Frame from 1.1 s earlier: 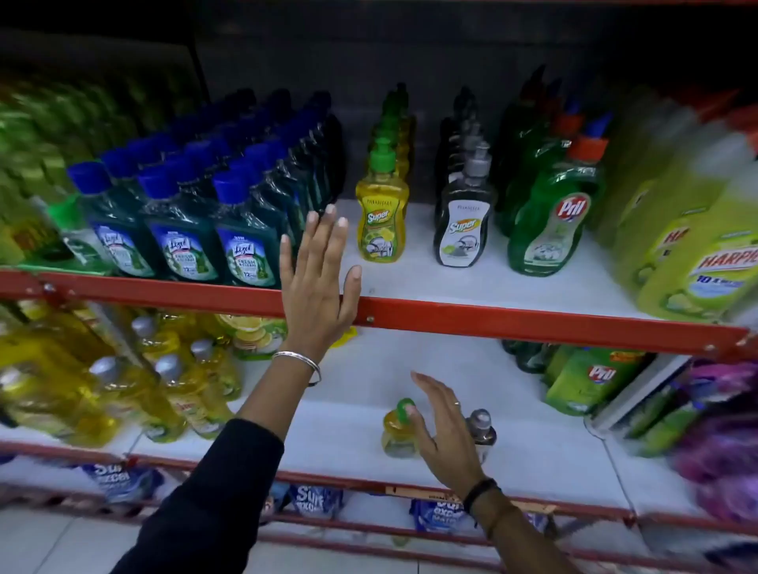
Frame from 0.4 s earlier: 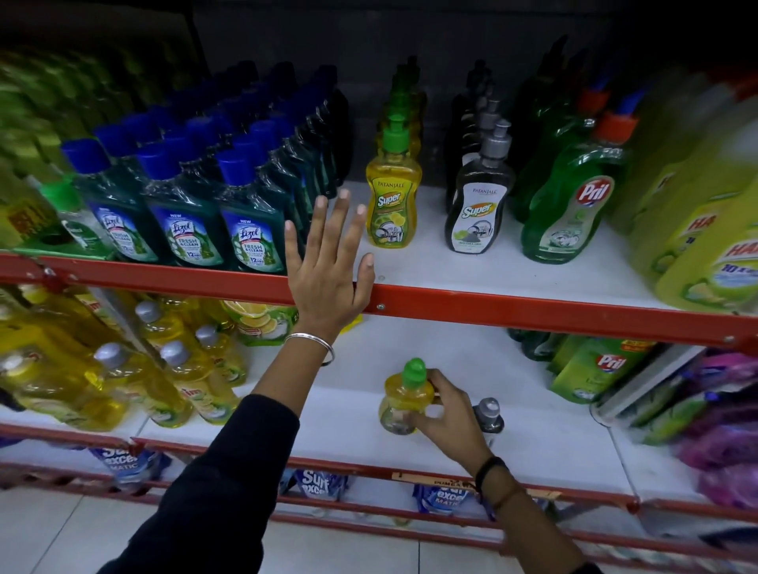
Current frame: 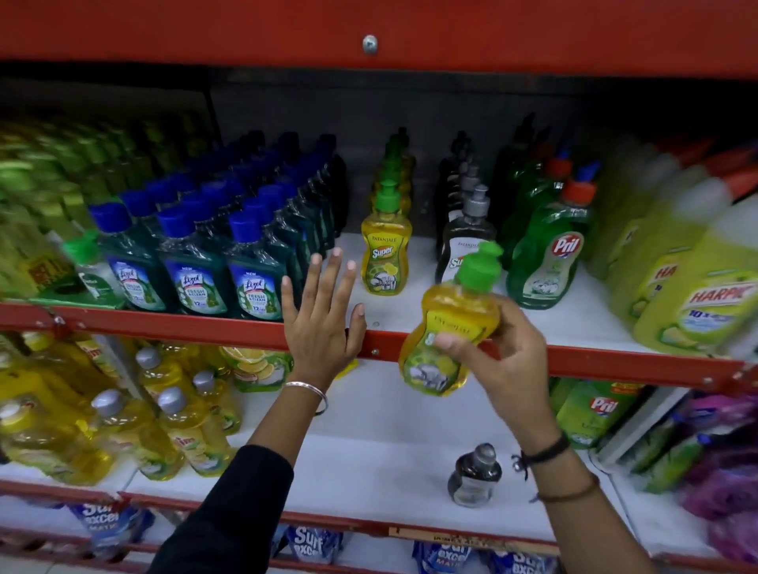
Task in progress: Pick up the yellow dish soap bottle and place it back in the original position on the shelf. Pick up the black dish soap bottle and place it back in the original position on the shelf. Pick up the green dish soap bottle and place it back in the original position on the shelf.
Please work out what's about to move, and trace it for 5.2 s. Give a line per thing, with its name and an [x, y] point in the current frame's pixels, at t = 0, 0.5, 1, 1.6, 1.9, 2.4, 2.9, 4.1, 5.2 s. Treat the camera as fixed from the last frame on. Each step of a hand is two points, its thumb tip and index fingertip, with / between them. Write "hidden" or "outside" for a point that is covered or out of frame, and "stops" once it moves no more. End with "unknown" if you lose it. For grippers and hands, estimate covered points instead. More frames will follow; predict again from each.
yellow dish soap bottle: [450, 331] [387, 265] [382, 271] stops
black dish soap bottle: [475, 478] [475, 478] [475, 478] [478, 478] [483, 474] [530, 352] [472, 282] stops
green Pril dish soap bottle: hidden hidden hidden outside outside outside outside outside [632, 274]
left hand: [358, 297]/[346, 253] [357, 298]/[346, 255] [356, 298]/[346, 255] [353, 297]/[345, 256] [353, 298]/[347, 256] [352, 299]/[346, 254] [352, 299]/[347, 256] [444, 292]/[434, 244] [447, 295]/[443, 247]
right hand: [439, 336]/[458, 294] [370, 266]/[393, 239] [401, 287]/[415, 256] [467, 492]/[481, 443] [486, 489]/[485, 454] [525, 341]/[539, 308] [462, 273]/[484, 244] outside [582, 255]/[676, 240]

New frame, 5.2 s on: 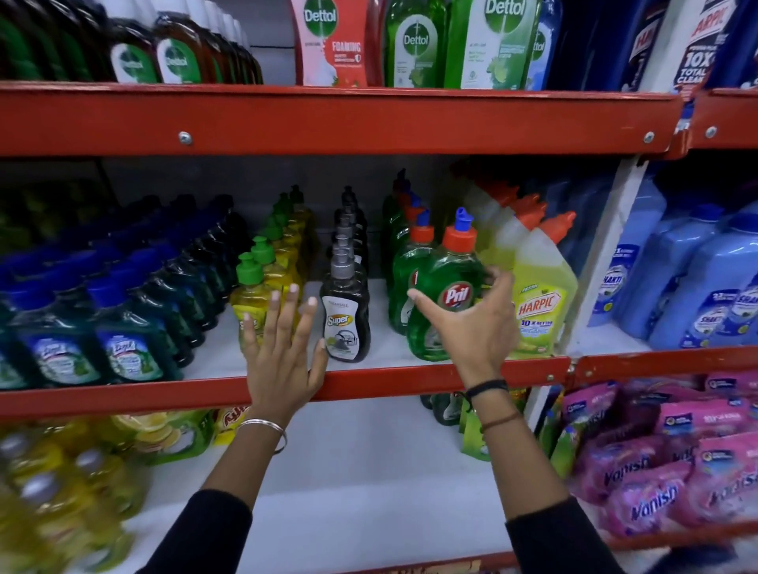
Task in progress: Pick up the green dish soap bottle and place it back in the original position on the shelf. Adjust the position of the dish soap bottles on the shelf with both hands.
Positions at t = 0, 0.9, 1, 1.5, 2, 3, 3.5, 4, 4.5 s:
green Pril dish soap bottle: [448, 298] [422, 305] stops
left hand: [321, 334]/[308, 291] [422, 323]/[392, 287] [414, 308]/[385, 282] [395, 310]/[398, 276] [368, 324]/[376, 300] [290, 307]/[315, 280] [274, 326]/[280, 300] [198, 311]/[233, 282] [172, 318]/[222, 286]
right hand: [412, 287]/[484, 267] [476, 304]/[456, 298] [476, 303]/[448, 296] [486, 302]/[450, 293] [484, 320]/[458, 308] [388, 303]/[366, 290] [377, 334]/[368, 310] [275, 316]/[281, 298] [295, 313]/[279, 301]

